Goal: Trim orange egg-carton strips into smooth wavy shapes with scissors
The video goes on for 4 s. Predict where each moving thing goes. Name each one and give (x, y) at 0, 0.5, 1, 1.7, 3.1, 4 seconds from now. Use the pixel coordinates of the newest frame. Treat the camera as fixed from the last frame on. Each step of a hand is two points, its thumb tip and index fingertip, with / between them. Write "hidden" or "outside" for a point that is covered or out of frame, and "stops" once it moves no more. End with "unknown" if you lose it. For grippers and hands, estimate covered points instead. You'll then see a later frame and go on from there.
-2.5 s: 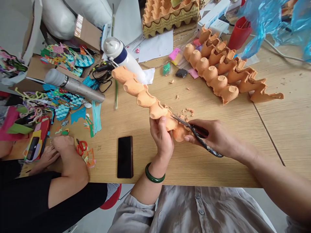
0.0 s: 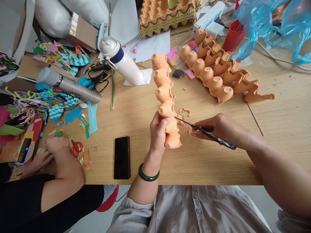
orange egg-carton strip: (166, 102) (168, 104) (171, 107) (183, 111) (186, 114) hidden
large black scissors: (199, 129) (200, 129) (209, 130) (214, 133) (214, 135) (202, 123)
left hand: (170, 117)/(170, 110) (164, 116)/(172, 111) (168, 118)/(174, 114) (176, 125)/(181, 123) (176, 128)/(182, 126) unknown
right hand: (190, 133)/(198, 137) (194, 138)/(194, 140) (202, 141)/(199, 136) (206, 142)/(212, 143) (209, 146)/(217, 145) (192, 132)/(196, 122)

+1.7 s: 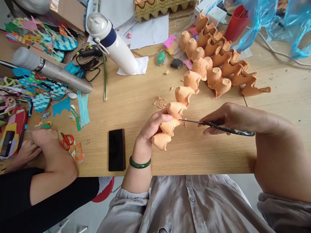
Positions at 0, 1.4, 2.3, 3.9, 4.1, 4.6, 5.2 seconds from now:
orange egg-carton strip: (181, 102) (183, 105) hidden hidden (158, 99) (159, 99) (157, 98)
large black scissors: (210, 124) (210, 127) (200, 115) (191, 119) (191, 119) (190, 120) (193, 113)
right hand: (203, 133)/(208, 134) (205, 137)/(213, 137) (188, 124)/(193, 114) (182, 121)/(185, 126) (182, 122)/(185, 126) (182, 121)/(188, 129) (185, 111)/(187, 123)

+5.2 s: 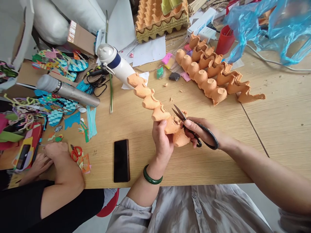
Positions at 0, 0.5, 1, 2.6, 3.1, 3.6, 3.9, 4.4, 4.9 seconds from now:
orange egg-carton strip: (156, 110) (151, 107) (151, 108) (164, 115) (164, 112) (162, 117) (163, 117) (166, 117) (163, 119)
large black scissors: (190, 124) (193, 131) (193, 133) (188, 124) (197, 115) (188, 123) (189, 125) (194, 125) (193, 124)
left hand: (165, 119)/(167, 114) (167, 123)/(160, 116) (172, 124)/(162, 120) (159, 115)/(171, 111) (159, 117)/(170, 112) (163, 120)/(166, 111) (165, 120)/(167, 110) (170, 121)/(170, 113) (170, 124)/(167, 112)
right hand: (182, 122)/(187, 132) (181, 134)/(191, 137) (178, 135)/(192, 144) (179, 131)/(180, 120) (186, 123)/(187, 111) (190, 132)/(185, 121) (191, 132)/(184, 119) (197, 130)/(193, 122) (191, 133)/(193, 124)

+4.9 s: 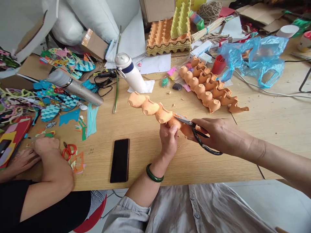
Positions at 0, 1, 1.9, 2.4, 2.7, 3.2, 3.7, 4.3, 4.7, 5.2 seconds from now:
large black scissors: (194, 126) (204, 124) (195, 124) (195, 128) (201, 124) (201, 130) (191, 131) (196, 133) (201, 132) (208, 130)
left hand: (176, 123)/(173, 114) (173, 123)/(176, 113) (170, 119)/(179, 116) (172, 119)/(180, 115) (170, 119)/(175, 115) (172, 121)/(171, 111) (172, 122)/(169, 110) (171, 121)/(171, 111) (169, 121)/(172, 112) (174, 124)/(178, 111)
right hand: (192, 133)/(193, 127) (199, 125)/(198, 136) (198, 128)/(189, 120) (199, 130)/(192, 126) (192, 131)/(190, 129) (194, 136)/(199, 135) (186, 137)/(190, 127) (185, 133)/(193, 140) unknown

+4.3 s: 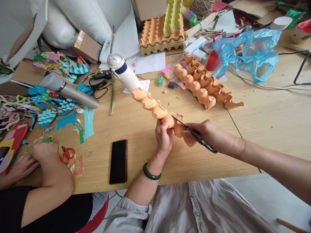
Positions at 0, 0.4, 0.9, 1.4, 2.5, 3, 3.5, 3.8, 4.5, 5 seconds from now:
orange egg-carton strip: (165, 116) (166, 116) (170, 117) (171, 117) (169, 120) (164, 117) (174, 119) (176, 121) (175, 123) (165, 121)
large black scissors: (191, 131) (196, 129) (202, 127) (202, 129) (194, 129) (197, 126) (206, 128) (207, 129) (203, 126) (189, 125)
left hand: (166, 120)/(166, 109) (164, 120)/(167, 111) (169, 123)/(173, 110) (175, 123)/(175, 112) (165, 119)/(184, 115) (165, 119)/(168, 108) (175, 124)/(182, 117) (176, 126)/(184, 119) (170, 123)/(186, 119) (164, 118)/(173, 114)

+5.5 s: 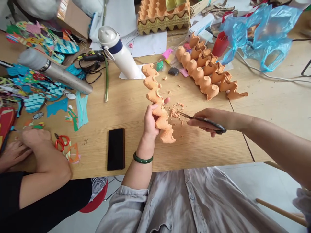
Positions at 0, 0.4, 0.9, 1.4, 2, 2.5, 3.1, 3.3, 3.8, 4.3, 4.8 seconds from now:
orange egg-carton strip: (158, 105) (159, 105) (157, 101) (154, 102) (151, 105) (151, 105) (155, 106) (157, 106) (158, 105) (163, 105) (164, 104)
large black scissors: (198, 119) (207, 137) (191, 110) (188, 120) (178, 118) (177, 118) (189, 122) (192, 120) stops
left hand: (157, 104)/(164, 98) (157, 103)/(168, 99) (158, 104)/(162, 94) (164, 107)/(157, 93) (159, 112)/(151, 96) (158, 111)/(155, 97) (163, 113)/(157, 96) (164, 113)/(160, 96) (166, 113)/(165, 98) (169, 112)/(167, 98) (171, 111)/(171, 100)
right hand: (184, 124)/(196, 127) (197, 145)/(210, 143) (180, 117)/(184, 114) (174, 123)/(185, 125) (169, 126)/(179, 119) (168, 124)/(180, 121) (176, 127)/(184, 123) (178, 125)/(187, 132) (177, 125)/(190, 136) (177, 122)/(191, 134) (175, 119)/(189, 132)

